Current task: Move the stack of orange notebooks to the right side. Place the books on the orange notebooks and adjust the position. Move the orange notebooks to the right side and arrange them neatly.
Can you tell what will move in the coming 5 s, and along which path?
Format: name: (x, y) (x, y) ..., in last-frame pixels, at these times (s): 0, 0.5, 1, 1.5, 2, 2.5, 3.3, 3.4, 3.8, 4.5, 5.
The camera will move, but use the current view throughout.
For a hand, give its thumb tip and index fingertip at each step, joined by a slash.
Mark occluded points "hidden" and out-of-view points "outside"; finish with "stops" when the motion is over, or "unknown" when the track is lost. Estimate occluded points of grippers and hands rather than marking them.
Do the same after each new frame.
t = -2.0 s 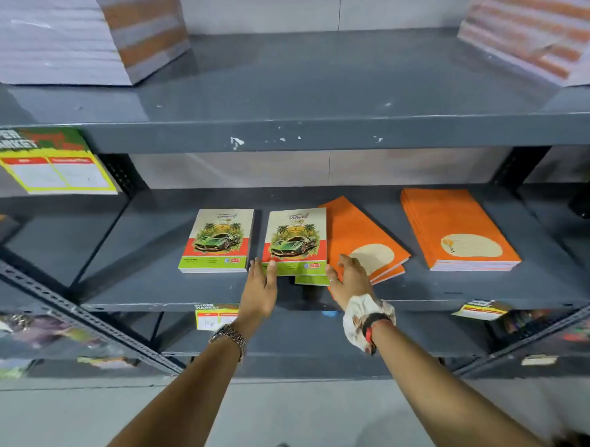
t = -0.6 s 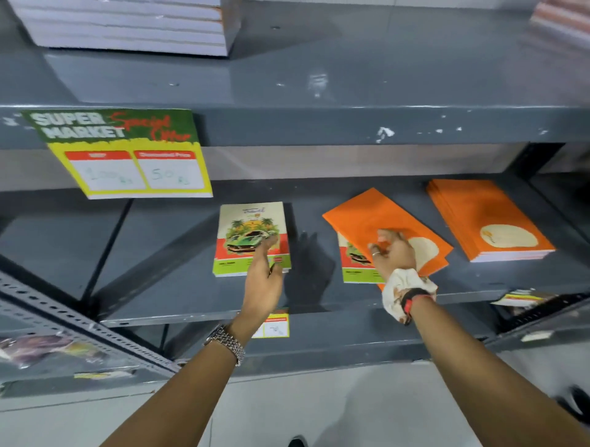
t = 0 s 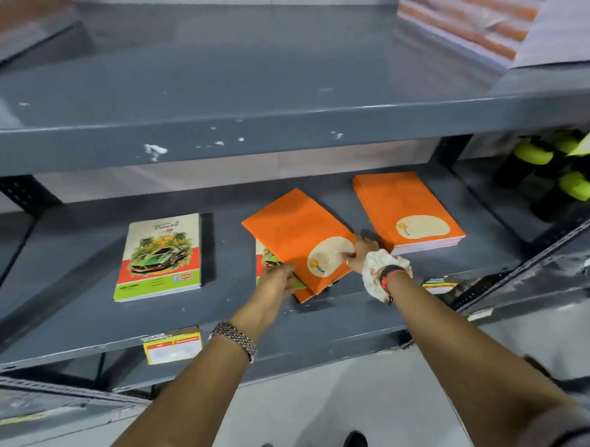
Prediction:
green car cover book: (267, 260) (267, 260) (267, 260) (278, 255) (283, 255) (166, 251) (159, 255) stops
green car cover book: hidden hidden hidden hidden hidden (274, 261) (274, 261) (274, 261) (274, 261) (274, 261) (286, 250)
orange notebook: (301, 238) (347, 216) (401, 205) (410, 205) (411, 204) (411, 204) (411, 204) (411, 204) (411, 204) hidden hidden
orange notebook: (304, 295) (304, 295) (304, 295) (304, 295) (304, 295) (304, 295) (300, 246) (300, 246) (316, 247) (410, 206) (408, 206)
left hand: (294, 266)/(297, 267) (336, 247)/(342, 241) (392, 226)/(388, 217) (309, 248)/(294, 232) (271, 271)/(267, 257) (141, 268)/(120, 253) (247, 265)/(252, 255) (277, 269)/(281, 265) (296, 281)/(300, 273) (390, 224)/(377, 213) (301, 252)/(293, 232)
right hand: (342, 255)/(358, 235) (402, 232)/(402, 218) (452, 223)/(454, 217) (411, 235)/(412, 219) (303, 272)/(312, 268) (190, 277)/(201, 261) (338, 255)/(353, 237) (340, 260)/(359, 241) (359, 259)/(360, 243) (455, 225)/(451, 219) (389, 243)/(383, 230)

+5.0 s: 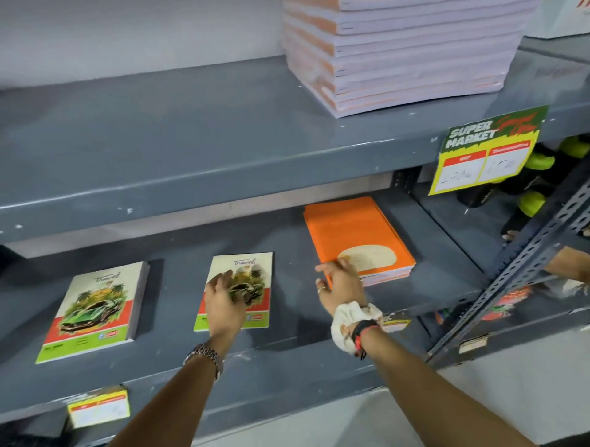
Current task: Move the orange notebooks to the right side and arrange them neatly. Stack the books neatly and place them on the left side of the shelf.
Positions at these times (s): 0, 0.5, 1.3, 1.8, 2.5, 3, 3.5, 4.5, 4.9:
green car cover book: (236, 291) (238, 291) (102, 305) (103, 304) (105, 303) (106, 303) (107, 302) (106, 300) (100, 301)
stack of car cover books: (94, 332) (94, 332) (94, 332) (100, 327) (105, 326) stops
left hand: (236, 296)/(231, 275) (195, 299)/(193, 295) (21, 324)/(35, 314) (11, 339)/(51, 330) (39, 358)/(39, 332) (38, 358)/(43, 332) (62, 361)/(46, 333) (62, 353)/(53, 334) (57, 355)/(51, 336)
right hand: (323, 282)/(319, 268) (241, 321)/(246, 318) (107, 330)/(130, 313) (118, 310)/(130, 316) (123, 338)/(114, 317) (125, 338)/(117, 317) (131, 347)/(139, 307) (129, 341)/(132, 312) (129, 340)/(135, 313)

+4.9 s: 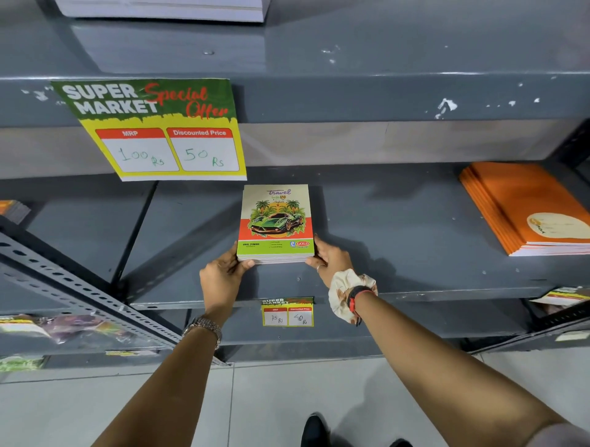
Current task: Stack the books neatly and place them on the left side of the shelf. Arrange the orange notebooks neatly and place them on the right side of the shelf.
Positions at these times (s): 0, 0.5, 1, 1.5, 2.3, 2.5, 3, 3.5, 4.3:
stack of car cover books: (276, 243) (263, 241) stops
left hand: (253, 260)/(243, 243) (327, 221)/(315, 203) (533, 229)/(513, 219) (530, 235)/(520, 216) (533, 240)/(522, 222) (543, 243)/(529, 222) (545, 243)/(522, 230) (544, 244)/(520, 232) (536, 246)/(527, 228)
right hand: (311, 260)/(311, 236) (467, 236)/(468, 217) outside outside outside outside outside outside outside

